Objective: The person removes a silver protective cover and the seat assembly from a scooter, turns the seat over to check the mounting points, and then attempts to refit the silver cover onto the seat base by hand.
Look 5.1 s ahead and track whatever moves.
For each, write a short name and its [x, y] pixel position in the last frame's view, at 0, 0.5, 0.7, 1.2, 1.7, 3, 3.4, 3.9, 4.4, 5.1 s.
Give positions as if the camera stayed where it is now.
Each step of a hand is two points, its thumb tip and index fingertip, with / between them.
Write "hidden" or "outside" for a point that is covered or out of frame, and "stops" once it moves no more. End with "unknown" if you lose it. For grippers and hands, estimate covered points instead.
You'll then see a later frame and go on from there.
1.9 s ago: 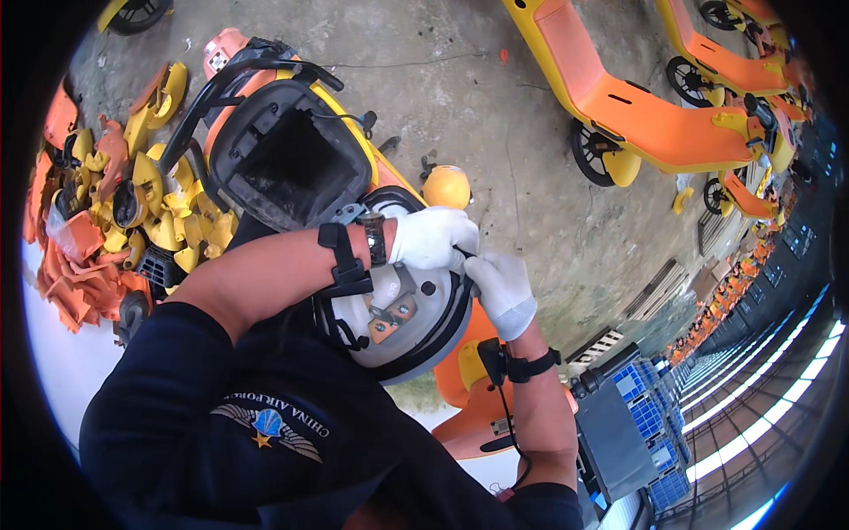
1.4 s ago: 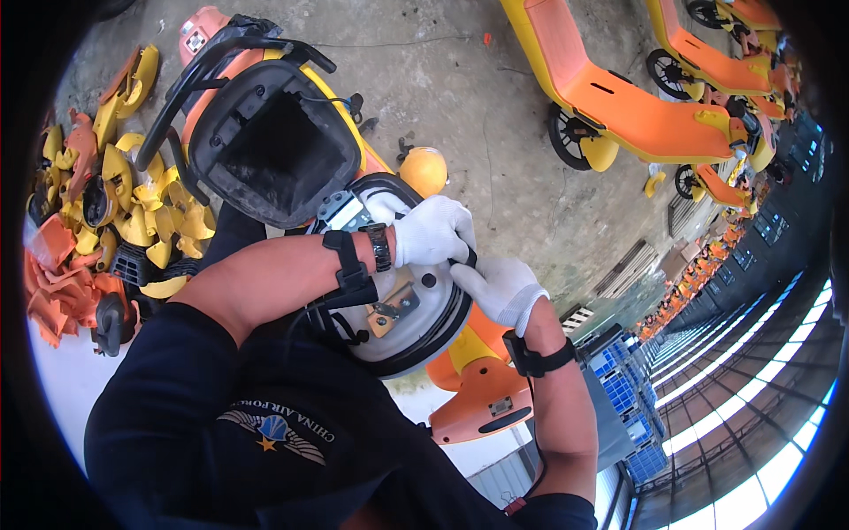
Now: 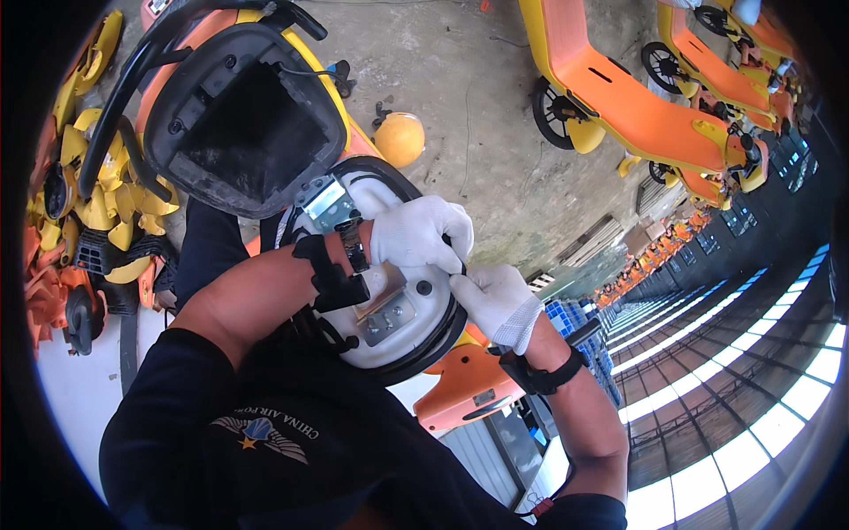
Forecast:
gray scooter seat with white underside and black rim: [379, 278] [382, 286] [384, 293] [382, 308] [377, 298] [344, 275] [386, 310] [390, 279] [377, 268] [377, 277]
left hand: [456, 271]/[455, 261] [442, 257]/[447, 257] [442, 263]/[456, 261] [426, 294]/[450, 302] [424, 284]/[438, 286] [371, 281]/[337, 270] [406, 313]/[375, 295] [321, 309]/[305, 287] [142, 210]/[138, 175] unknown
right hand: [456, 279]/[468, 301] [435, 324]/[451, 321] [405, 337]/[428, 335] [388, 334]/[402, 333] [386, 330]/[400, 330] [335, 309]/[349, 283] [345, 351]/[384, 339] [375, 313]/[427, 313] [368, 283]/[441, 294] [362, 309]/[408, 318]

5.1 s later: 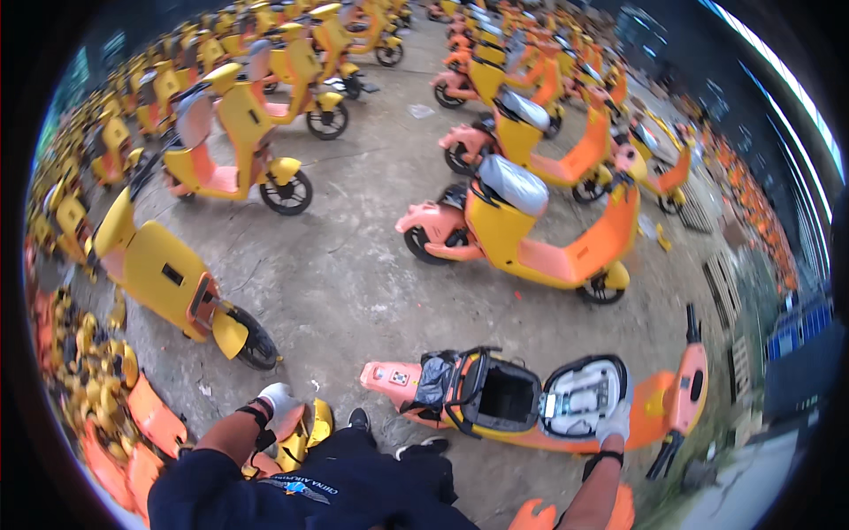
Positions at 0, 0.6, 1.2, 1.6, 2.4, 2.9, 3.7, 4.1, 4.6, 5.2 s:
gray scooter seat with white underside and black rim: [585, 397] [580, 386] [586, 382] [588, 386] [593, 380] [591, 377] [589, 377] [586, 379] stops
left hand: [297, 404]/[288, 400] [328, 355]/[320, 356] [568, 350]/[575, 338] [593, 373]/[603, 367] [598, 375]/[606, 369] [597, 374]/[600, 373] [595, 368]/[602, 364] [595, 372]/[605, 365] [603, 378]/[607, 371] [611, 376]/[612, 374]
right hand: [593, 415]/[616, 399] [596, 395]/[609, 388] [603, 384]/[603, 384] [606, 403]/[609, 400] [610, 385]/[615, 382] [597, 382]/[613, 377] [605, 382]/[610, 380] [608, 392]/[611, 388] [623, 385]/[620, 390] [624, 380]/[621, 388]

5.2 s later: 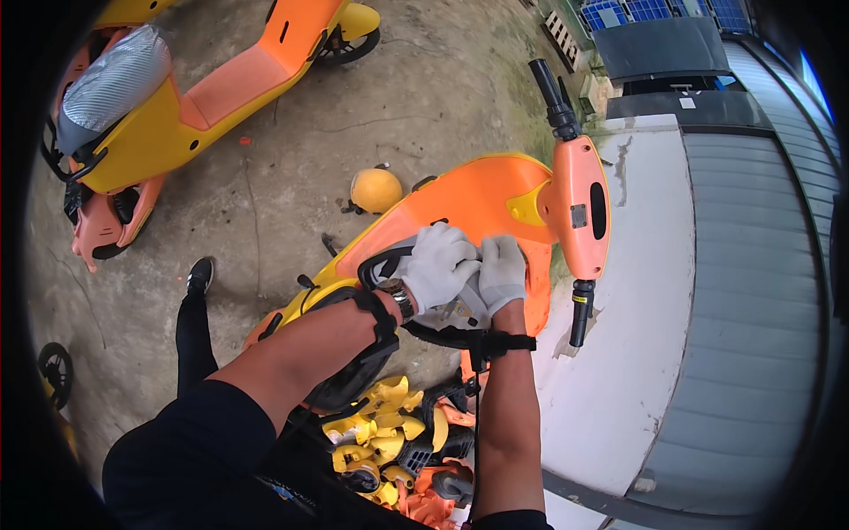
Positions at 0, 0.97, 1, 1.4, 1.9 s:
gray scooter seat with white underside and black rim: [443, 289] [446, 289] [446, 289] [424, 285] [423, 285]
left hand: [472, 266]/[470, 261] [464, 263]/[468, 252] [463, 262]/[467, 251] [452, 265]/[460, 244] [462, 272]/[460, 236]
right hand: [489, 243]/[489, 249] [458, 270]/[464, 256] [457, 269]/[462, 254] [468, 253]/[472, 247] [473, 240]/[479, 240]

